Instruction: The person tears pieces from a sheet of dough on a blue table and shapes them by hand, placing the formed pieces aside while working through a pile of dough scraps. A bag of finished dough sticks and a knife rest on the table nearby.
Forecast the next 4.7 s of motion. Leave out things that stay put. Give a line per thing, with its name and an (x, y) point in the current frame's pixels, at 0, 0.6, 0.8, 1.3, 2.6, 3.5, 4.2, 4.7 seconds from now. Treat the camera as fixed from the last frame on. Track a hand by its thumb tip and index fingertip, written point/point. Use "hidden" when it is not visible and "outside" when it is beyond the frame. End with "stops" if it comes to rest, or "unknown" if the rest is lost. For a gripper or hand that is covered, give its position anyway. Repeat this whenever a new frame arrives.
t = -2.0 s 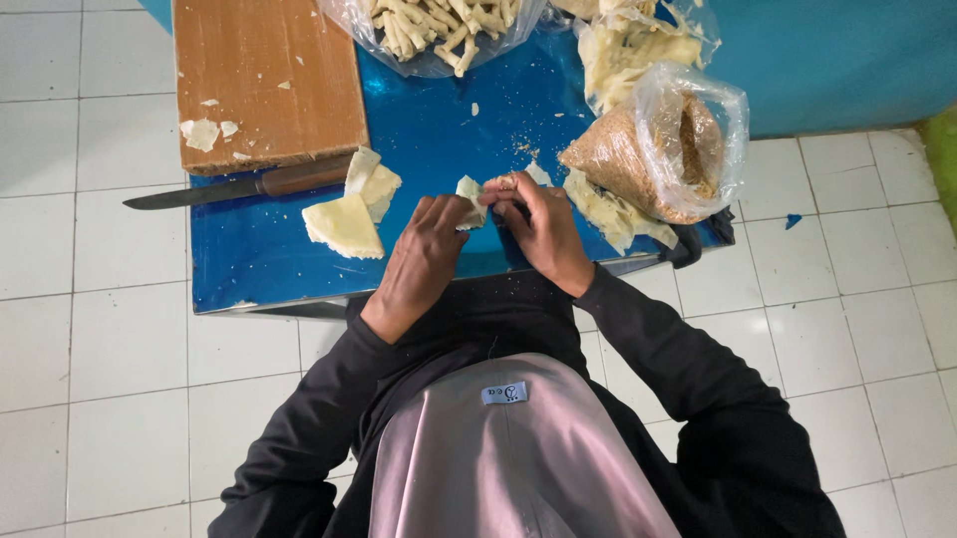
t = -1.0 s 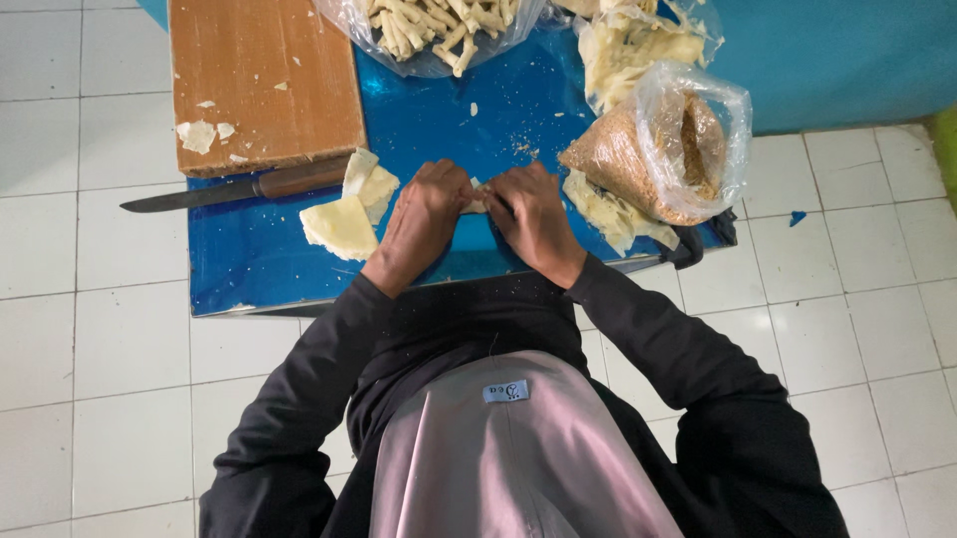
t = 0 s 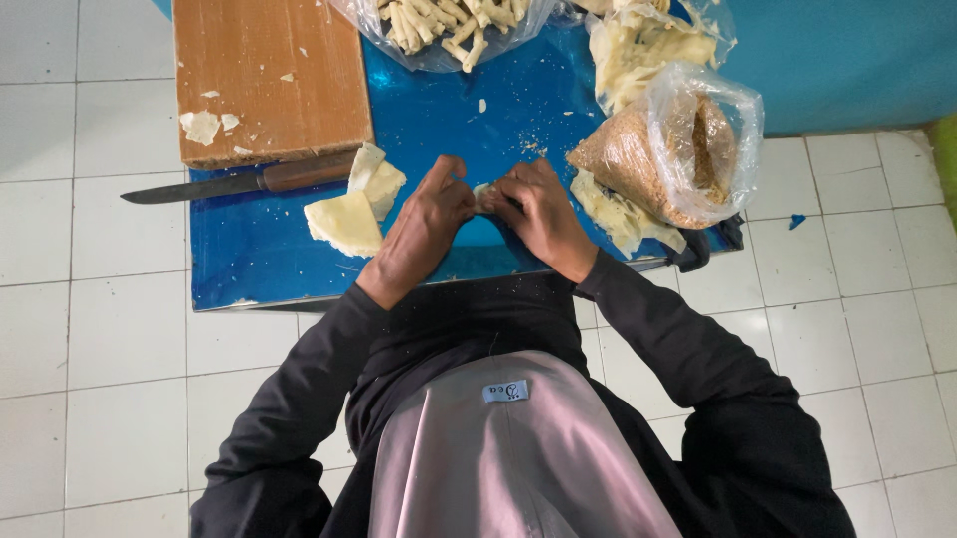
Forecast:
small dough wrapper roll: (481, 197) (483, 197) (478, 197) (482, 192) (461, 193) hidden hidden hidden
thin dough wrapper piece: (384, 185) (384, 185) (384, 185) (384, 185) (384, 185) (384, 185) (389, 171) (461, 174)
left hand: (471, 212)/(469, 202) (474, 211)/(468, 197) (475, 210)/(471, 191) (472, 205)/(470, 184) (454, 192)/(452, 182) (351, 196)/(322, 172) (353, 215)/(326, 179) (444, 169)/(447, 158)
right hand: (486, 203)/(485, 197) (488, 207)/(496, 195) (490, 198)/(495, 193) (494, 192)/(491, 182) (471, 210)/(473, 184) outside (389, 150)/(394, 138) (468, 147)/(455, 142)

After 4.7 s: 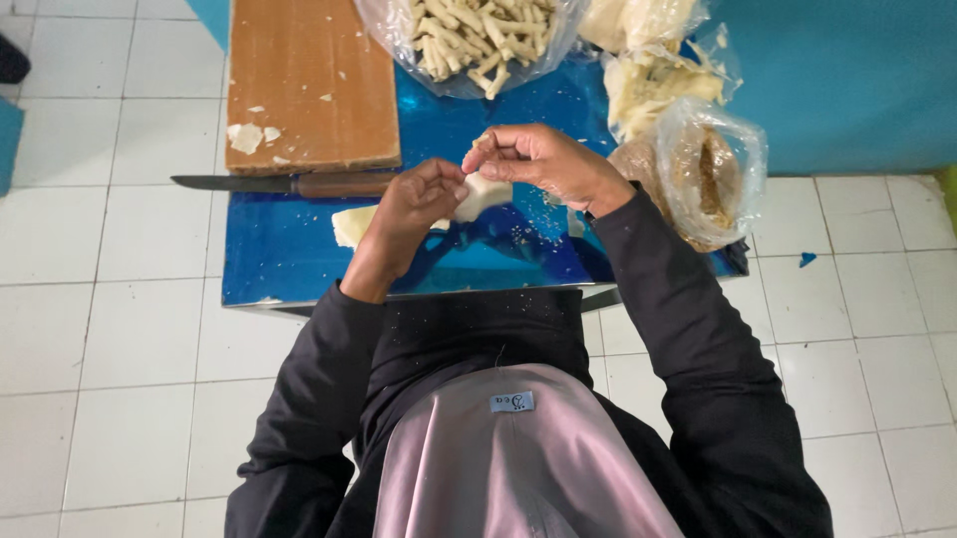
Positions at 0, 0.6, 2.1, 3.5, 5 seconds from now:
thin dough wrapper piece: (481, 194) (492, 212) stops
left hand: (465, 190)/(468, 180) (451, 254)/(461, 237) (473, 227)/(468, 205) stops
right hand: (489, 171)/(477, 165) (519, 177)/(506, 171) (668, 80)/(668, 75) (523, 213)/(487, 194) (709, 192)/(696, 187)

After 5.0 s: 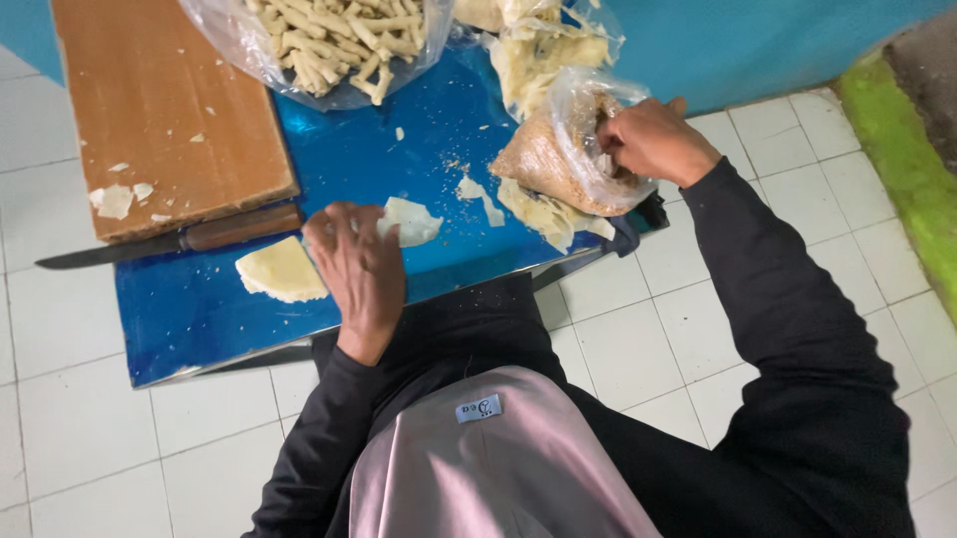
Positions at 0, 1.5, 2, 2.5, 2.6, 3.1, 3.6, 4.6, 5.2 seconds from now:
left hand: (397, 233)/(383, 214) (400, 249)/(403, 212) (401, 274)/(402, 231) (396, 276)/(397, 235) (395, 274)/(400, 233) (383, 253)/(378, 231) (388, 239)/(362, 224) (380, 240)/(358, 222) (391, 242)/(369, 236)
right hand: (621, 150)/(608, 148) (416, 210)/(425, 211) (450, 241)/(420, 229) (503, 212)/(464, 221) (525, 167)/(504, 174) (627, 158)/(621, 153) (530, 159)/(534, 155) (490, 212)/(442, 220) (461, 216)/(453, 201)

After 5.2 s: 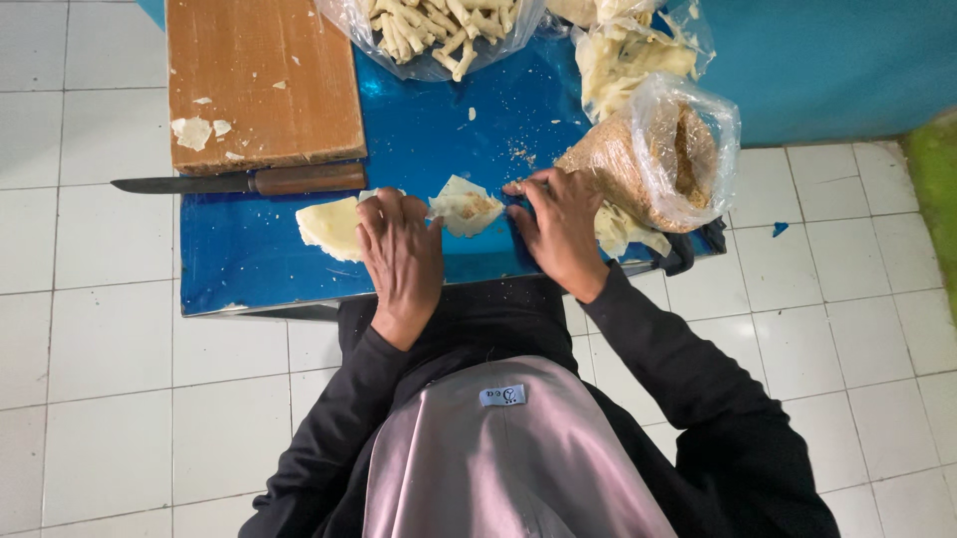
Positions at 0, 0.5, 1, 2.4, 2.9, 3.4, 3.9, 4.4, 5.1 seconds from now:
thin dough wrapper piece: (465, 206) (465, 206) (466, 205) (458, 194) (460, 193) (459, 189) (461, 183) (451, 178) (441, 119)
left hand: (440, 221)/(420, 212) (437, 217)/(432, 218) (455, 221)/(448, 201) (453, 207)/(450, 204) (448, 193)/(442, 196) (451, 203)/(446, 194) (448, 192)/(446, 179) (430, 185)/(441, 160) (333, 226)/(301, 211)
right hand: (513, 208)/(509, 191) (496, 206)/(508, 201) (500, 219)/(487, 206) (468, 216)/(470, 206) (464, 194)/(469, 186) (467, 197)/(471, 184) (475, 191)/(472, 175) (466, 187)/(458, 169) (461, 119)/(461, 111)

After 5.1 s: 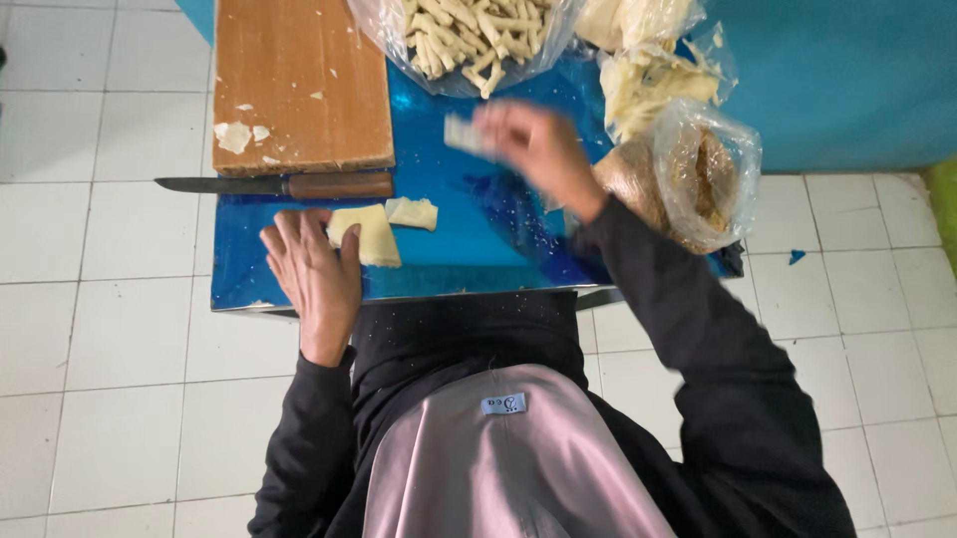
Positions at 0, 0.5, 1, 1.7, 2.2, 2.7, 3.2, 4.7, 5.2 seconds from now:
folded pale dough piece: (411, 214) (404, 212) (440, 201) (476, 203) (491, 195) (488, 191) (492, 209) stops
left hand: (356, 232)/(326, 216) (352, 225)/(327, 208) (432, 207)/(424, 187) (448, 194)/(444, 193) (475, 206)/(470, 164) (478, 197)/(469, 184) (450, 187)/(486, 199) (480, 211)/(469, 214) (484, 215)/(460, 212)
right hand: (485, 135)/(485, 127) (422, 221)/(418, 202) (464, 186)/(449, 195) (504, 177)/(479, 183) (516, 172)/(503, 185) (508, 197)/(508, 188) (522, 204)/(510, 194) (532, 210)/(544, 198) (512, 208)/(526, 202)

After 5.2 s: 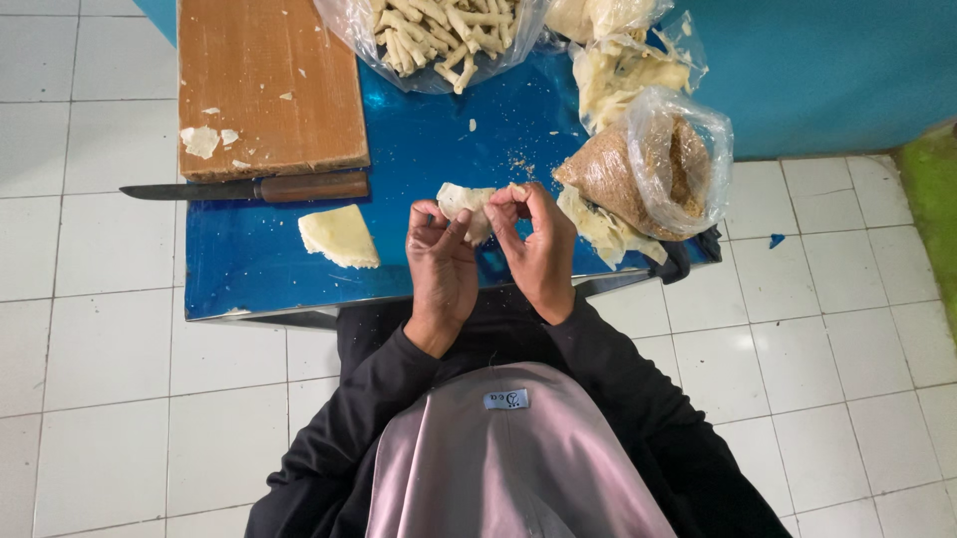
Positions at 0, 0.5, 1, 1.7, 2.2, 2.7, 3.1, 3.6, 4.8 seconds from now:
folded pale dough piece: (467, 209) (469, 212) (465, 206) (464, 202) (461, 202) (442, 190) (393, 170) (460, 220) (454, 218)
left hand: (462, 212)/(438, 210) (466, 216)/(441, 215) (465, 212)/(436, 214) (457, 211)/(430, 213) (447, 203)/(423, 208) (423, 188)/(400, 192) (387, 189)/(388, 178) (450, 235)/(447, 193) (430, 232)/(417, 216)
right hand: (489, 204)/(503, 197) (495, 198)/(502, 194) (488, 193)/(498, 189) (491, 187)/(496, 183) (494, 184)/(496, 184) (539, 183)/(537, 188) (597, 203)/(585, 190) (623, 99)/(610, 98) (491, 208)/(461, 183)

